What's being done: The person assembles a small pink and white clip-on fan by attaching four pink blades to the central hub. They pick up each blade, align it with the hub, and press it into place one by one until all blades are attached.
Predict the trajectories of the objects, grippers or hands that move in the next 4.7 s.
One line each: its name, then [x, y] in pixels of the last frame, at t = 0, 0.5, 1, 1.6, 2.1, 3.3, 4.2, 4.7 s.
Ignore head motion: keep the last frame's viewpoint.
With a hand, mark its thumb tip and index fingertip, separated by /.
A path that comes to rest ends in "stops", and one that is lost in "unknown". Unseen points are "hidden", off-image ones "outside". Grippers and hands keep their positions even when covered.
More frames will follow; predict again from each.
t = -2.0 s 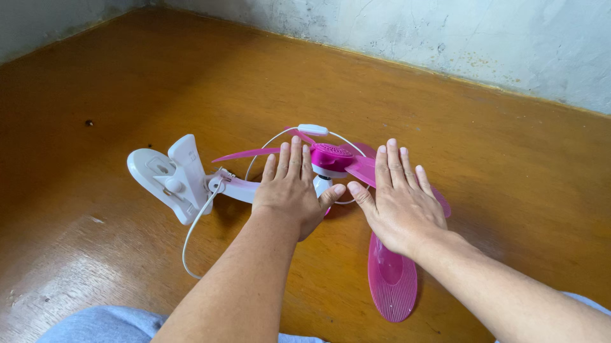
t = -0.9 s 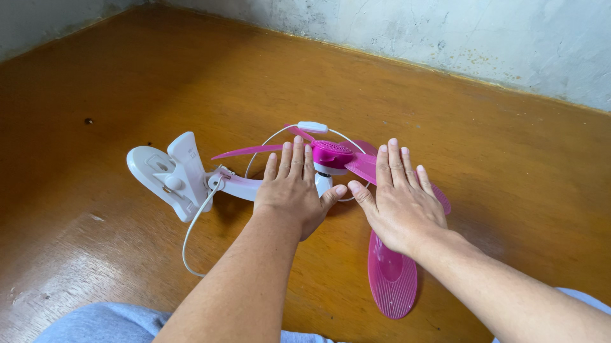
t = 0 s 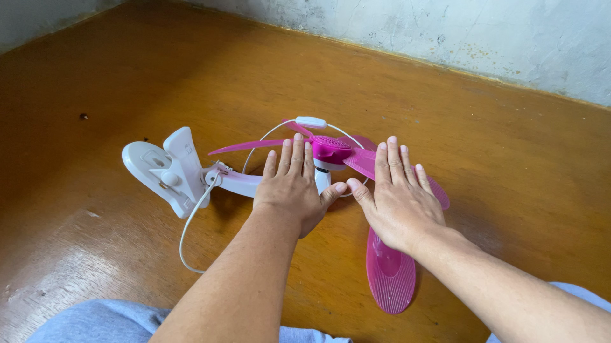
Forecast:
pink and white clip-on fan: [323, 162] [323, 162] [309, 154] [313, 145] [316, 148] [317, 153] [316, 152] [253, 149]
pink fan blade: [370, 166] [370, 166] [361, 170] [342, 161] [347, 168] [365, 216] [383, 214] [431, 165]
pink fan blade: [247, 146] [247, 146] [259, 139] [248, 130] [251, 130] [255, 136] [251, 139] [189, 138]
left hand: [348, 185]/[311, 142] [336, 176]/[312, 173] [324, 134]/[338, 159] [310, 130]/[311, 143] [316, 134]/[306, 153] [327, 133]/[331, 147] [320, 142]/[316, 155] [256, 130]/[254, 138]
right hand: [352, 179]/[380, 140] [370, 201]/[389, 156] [350, 201]/[393, 159] [327, 194]/[373, 153] [322, 199]/[356, 170] [347, 193]/[351, 212] [371, 194]/[374, 210] [425, 135]/[414, 150]

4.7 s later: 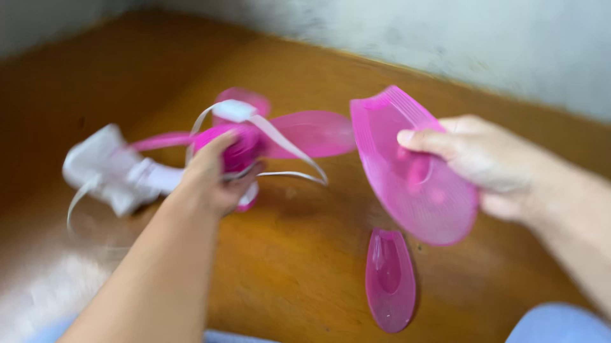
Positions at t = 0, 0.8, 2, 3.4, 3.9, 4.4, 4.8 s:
pink and white clip-on fan: [231, 152] [255, 170] [284, 157] [287, 163] [281, 152] [281, 150] [287, 159]
pink fan blade: [412, 167] [414, 191] [320, 256] stops
pink fan blade: [160, 142] [211, 127] [275, 124] [277, 125] [284, 118] [277, 115] [287, 129]
left hand: [233, 132]/[233, 140] [261, 155]/[264, 163] [285, 142]/[291, 171] [240, 138]/[193, 161] [273, 128]/[294, 143] [269, 131]/[293, 136] [281, 135]/[296, 147]
right hand: [406, 135]/[395, 151] [420, 182]/[419, 164] [337, 179]/[333, 187] [337, 179]/[328, 190] [321, 181]/[313, 191] [297, 224]/[329, 149] [299, 247]/[334, 167]

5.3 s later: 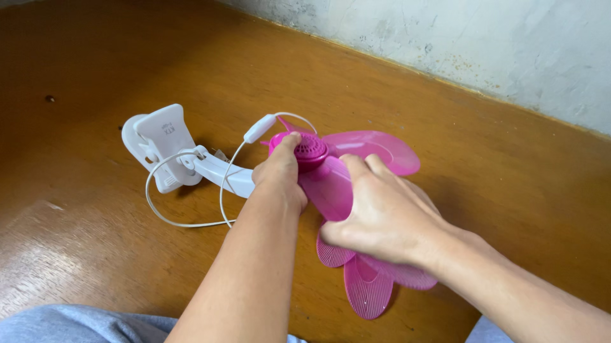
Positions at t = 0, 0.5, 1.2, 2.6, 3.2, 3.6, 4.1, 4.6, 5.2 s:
pink and white clip-on fan: [302, 153] [298, 150] [295, 164] [281, 144] [280, 152] [279, 150] [260, 121] [273, 140] [287, 144]
pink fan blade: [291, 125] hidden hidden hidden hidden hidden hidden [278, 102] [291, 114]
left hand: [295, 131]/[290, 152] [295, 104]/[297, 127] [300, 146]/[287, 152] [307, 145]/[283, 157] [310, 149]/[287, 160] [309, 152]/[288, 163] [249, 102]/[273, 105] [242, 133]/[285, 136] [288, 121]/[295, 134]
right hand: [322, 235]/[343, 165] [336, 165]/[340, 179] [347, 197]/[290, 207] [326, 190]/[304, 206] [313, 207]/[315, 229] [299, 201]/[305, 230] [336, 175]/[323, 217] [326, 176]/[326, 193] [312, 188]/[317, 212]

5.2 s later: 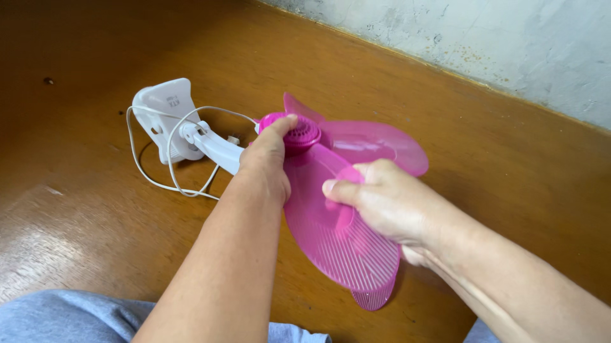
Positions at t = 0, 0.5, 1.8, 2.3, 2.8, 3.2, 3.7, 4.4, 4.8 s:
pink and white clip-on fan: [293, 136] [285, 137] [278, 134] [261, 148] [278, 125] [286, 131] [308, 132] [301, 145] [293, 148]
pink fan blade: [298, 106] [272, 105] [273, 85] [288, 101] [311, 62] [379, 87] [403, 133] [388, 143] [381, 135]
left hand: [294, 114]/[300, 127] [285, 114]/[293, 128] [326, 125]/[240, 90] [321, 127]/[266, 86] [279, 82]/[286, 120] [305, 91]/[293, 120] [221, 91]/[233, 117] [340, 143]/[298, 128] [329, 142]/[293, 136]
right hand: [319, 181]/[323, 205] [325, 179]/[323, 198] [328, 170]/[337, 189] [328, 187]/[333, 211] [307, 219]/[334, 244] [350, 178]/[343, 198] [337, 192]/[321, 184] [324, 203]/[305, 206] [328, 209]/[318, 218]

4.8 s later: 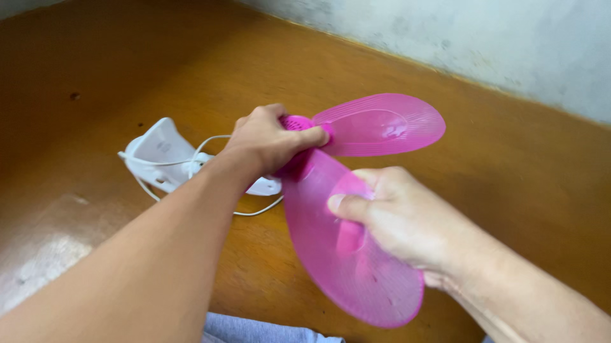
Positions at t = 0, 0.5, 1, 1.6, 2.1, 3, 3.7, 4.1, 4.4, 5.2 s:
pink and white clip-on fan: [292, 143] [297, 143] [286, 137] [284, 147] [279, 136] [284, 160] [274, 148] [197, 155] [292, 171] [302, 161]
pink fan blade: [380, 125] [393, 113] [366, 90] [367, 109] [365, 183] [338, 259] [302, 262] [438, 164] [347, 257] [325, 227]
left hand: [328, 135]/[294, 131] [331, 130]/[298, 132] [269, 89]/[248, 108] [290, 153]/[265, 134] [275, 143]/[261, 104] [324, 162]/[276, 125] [298, 152]/[288, 130] [252, 148]/[230, 104] [316, 173]/[288, 127] [324, 152]/[291, 110]
right hand: [329, 202]/[319, 211] [336, 204]/[331, 221] [358, 185]/[368, 200] [371, 149]/[371, 136] [354, 165]/[355, 157] [308, 196]/[298, 207] [292, 202]/[287, 230] [429, 134]/[419, 147] [361, 240]/[354, 237] [392, 252]/[431, 246]

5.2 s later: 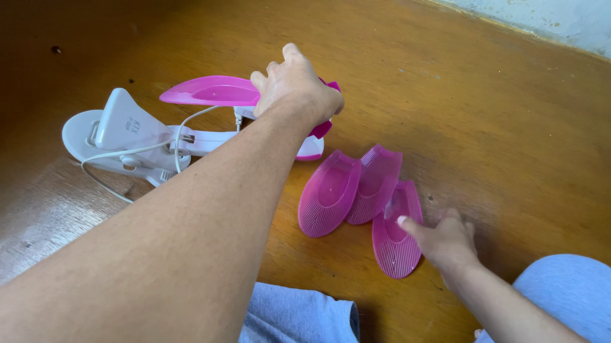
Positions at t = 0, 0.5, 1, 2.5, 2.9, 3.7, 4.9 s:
pink and white clip-on fan: [305, 122] [304, 121] [289, 92] [293, 76] [301, 79] [307, 71] [303, 95]
pink fan blade: [397, 230] [402, 212] [410, 198] [397, 215] stops
left hand: [329, 111]/[294, 64] [330, 110]/[300, 70] [308, 65]/[271, 44] [286, 100]/[285, 96] [302, 114]/[293, 93] [336, 323]/[310, 307] [332, 102]/[284, 87]
right hand: [400, 218]/[442, 213] [420, 222]/[423, 223] [420, 214]/[422, 219] [318, 119]/[298, 114] [322, 99]/[301, 101] [338, 96]/[323, 95] [308, 137]/[303, 144]

